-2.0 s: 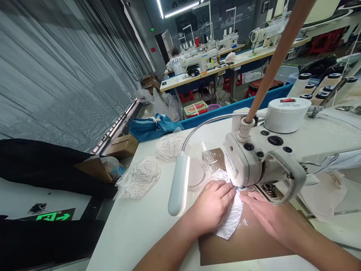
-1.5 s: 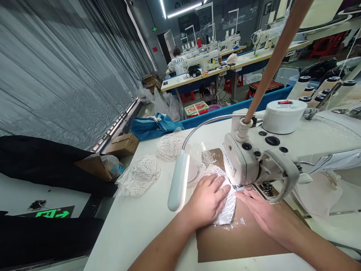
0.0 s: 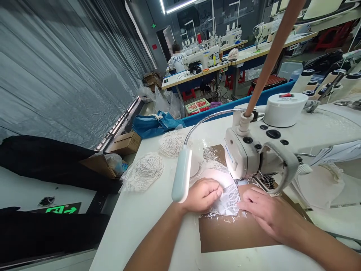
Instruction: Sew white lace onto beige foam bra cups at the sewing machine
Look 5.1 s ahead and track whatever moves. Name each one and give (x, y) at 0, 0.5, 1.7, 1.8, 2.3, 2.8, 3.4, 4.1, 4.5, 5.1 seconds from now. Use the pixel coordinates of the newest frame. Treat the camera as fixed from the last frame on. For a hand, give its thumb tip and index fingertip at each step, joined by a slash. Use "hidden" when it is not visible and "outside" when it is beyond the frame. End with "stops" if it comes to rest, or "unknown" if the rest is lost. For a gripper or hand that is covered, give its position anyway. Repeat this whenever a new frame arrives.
beige foam bra cup with white lace: (221, 187) (221, 184) (219, 183) (219, 183) (219, 183) (218, 180) (214, 174) (212, 171) (213, 170) (236, 199)
left hand: (223, 191)/(215, 200) (233, 206)/(239, 195) (229, 208)/(240, 199) (229, 208)/(240, 198) (232, 211)/(242, 204) (230, 202)/(238, 189) (226, 197)/(237, 188) (227, 192)/(236, 181) (228, 192)/(233, 181) (242, 224)/(234, 207)
right hand: (256, 207)/(246, 213) (261, 204)/(240, 198) (263, 210)/(242, 206) (263, 212)/(245, 210) (259, 206)/(240, 201) (262, 210)/(241, 205) (259, 197)/(236, 184) (258, 199)/(237, 190) (254, 197)/(236, 191) (254, 197)/(243, 195)

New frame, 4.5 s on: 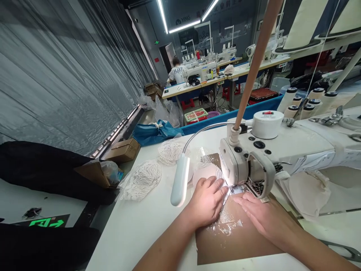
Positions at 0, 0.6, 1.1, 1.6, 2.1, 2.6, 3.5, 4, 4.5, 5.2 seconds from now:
beige foam bra cup with white lace: (210, 178) (232, 207) (230, 209) (227, 204) (216, 193) (208, 185) (192, 187) (224, 235) (228, 253) (230, 263)
black thread snips: (337, 251) (337, 251) (337, 251) (337, 251) (337, 251) (337, 251) (300, 240) (296, 240) (291, 240) (240, 222)
left hand: (224, 200)/(230, 189) (237, 232)/(230, 216) (235, 230)/(234, 213) (232, 223)/(236, 203) (228, 216)/(236, 201) (221, 199)/(227, 191) (206, 193)/(212, 191) (224, 223)/(214, 189) (226, 230)/(221, 223) (232, 233)/(235, 227)
right hand: (249, 205)/(232, 199) (249, 205)/(238, 203) (250, 217)/(240, 214) (248, 219)/(254, 229) (247, 216)/(246, 222) (240, 207)/(231, 203) (293, 234)/(276, 218) unknown

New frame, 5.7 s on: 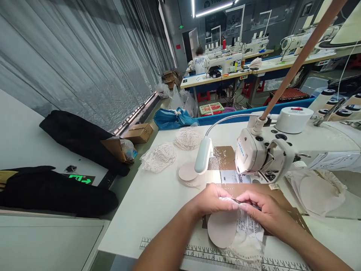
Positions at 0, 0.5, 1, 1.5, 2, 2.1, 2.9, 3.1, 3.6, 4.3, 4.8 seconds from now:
beige foam bra cup with white lace: (232, 229) (233, 232) (238, 236) (247, 243) (243, 244) (243, 244) (232, 236) (250, 238) (263, 245) stops
beige foam bra cup with white lace: (189, 172) (189, 172) (189, 172) (189, 172) (189, 172) (189, 172) (203, 185) (204, 196) (213, 216) (217, 230) (218, 233)
black thread snips: (244, 202) (242, 201) (251, 204) (252, 209) (251, 207) (248, 209) (237, 227) (246, 234) (237, 203) (239, 197) (238, 204)
left hand: (239, 209)/(237, 208) (244, 216)/(237, 215) (221, 209)/(230, 197) (234, 219)/(227, 216) (237, 212)/(238, 212) (238, 213)/(238, 215) (211, 180)/(210, 171) (208, 184)/(207, 179) (218, 196)/(218, 190) (232, 210)/(232, 209) (234, 214)/(225, 217)
right hand: (240, 203)/(237, 208) (238, 200)/(238, 207) (241, 210)/(247, 212) (240, 208)/(237, 213) (245, 206)/(238, 204) (243, 210)/(237, 208) (242, 227)/(228, 227) (261, 235)/(256, 237) (225, 203)/(234, 210) (239, 198)/(230, 193) (233, 204)/(232, 211)

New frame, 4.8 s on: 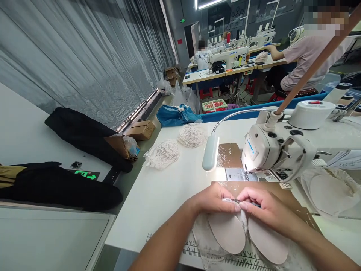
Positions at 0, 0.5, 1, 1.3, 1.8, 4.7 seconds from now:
beige foam bra cup with white lace: (226, 230) (234, 228) (228, 226) (229, 222) (229, 220) (153, 153)
black thread snips: (246, 202) (251, 199) (247, 199) (249, 196) (247, 199) (199, 164)
left hand: (242, 212)/(232, 215) (223, 217)/(226, 209) (234, 207)/(234, 193) (238, 205)/(236, 202) (238, 200)/(235, 201) (174, 169)/(173, 155)
right hand: (240, 202)/(239, 209) (241, 201)/(249, 212) (235, 199)/(241, 208) (240, 197)/(234, 195) (241, 200)/(236, 199) (213, 173)/(206, 172)

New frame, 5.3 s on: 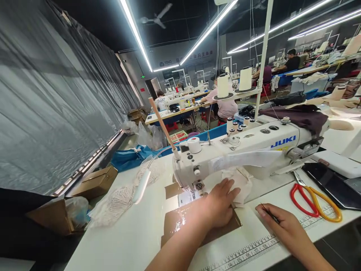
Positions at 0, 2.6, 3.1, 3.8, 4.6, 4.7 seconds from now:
black thread snips: (271, 215) (263, 217) stops
beige foam bra cup with loose white lace: (239, 185) outside (186, 270) (178, 265) outside outside
left hand: (231, 211)/(240, 192) outside/(181, 243) outside outside outside outside
right hand: (259, 211)/(256, 215) (180, 269)/outside (199, 242)/(201, 265) (193, 246)/(200, 254) outside outside

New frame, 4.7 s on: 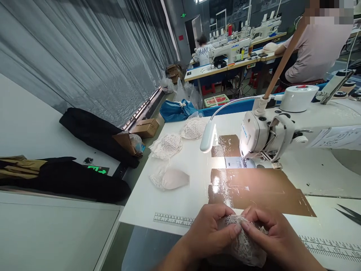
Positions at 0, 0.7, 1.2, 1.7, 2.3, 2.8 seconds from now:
beige foam bra cup with loose white lace: (244, 240) (251, 239) (219, 162) (239, 179) (234, 169) (230, 164)
left hand: (241, 230)/(237, 228) (254, 224)/(244, 223) (225, 168)/(225, 175) (248, 182)/(250, 184) (243, 169)/(249, 166) (239, 169)/(243, 160)
right hand: (241, 221)/(250, 236) (250, 213)/(257, 224) (275, 184)/(267, 186) (260, 183)/(250, 185) (264, 180)/(243, 169) (261, 179)/(245, 174)

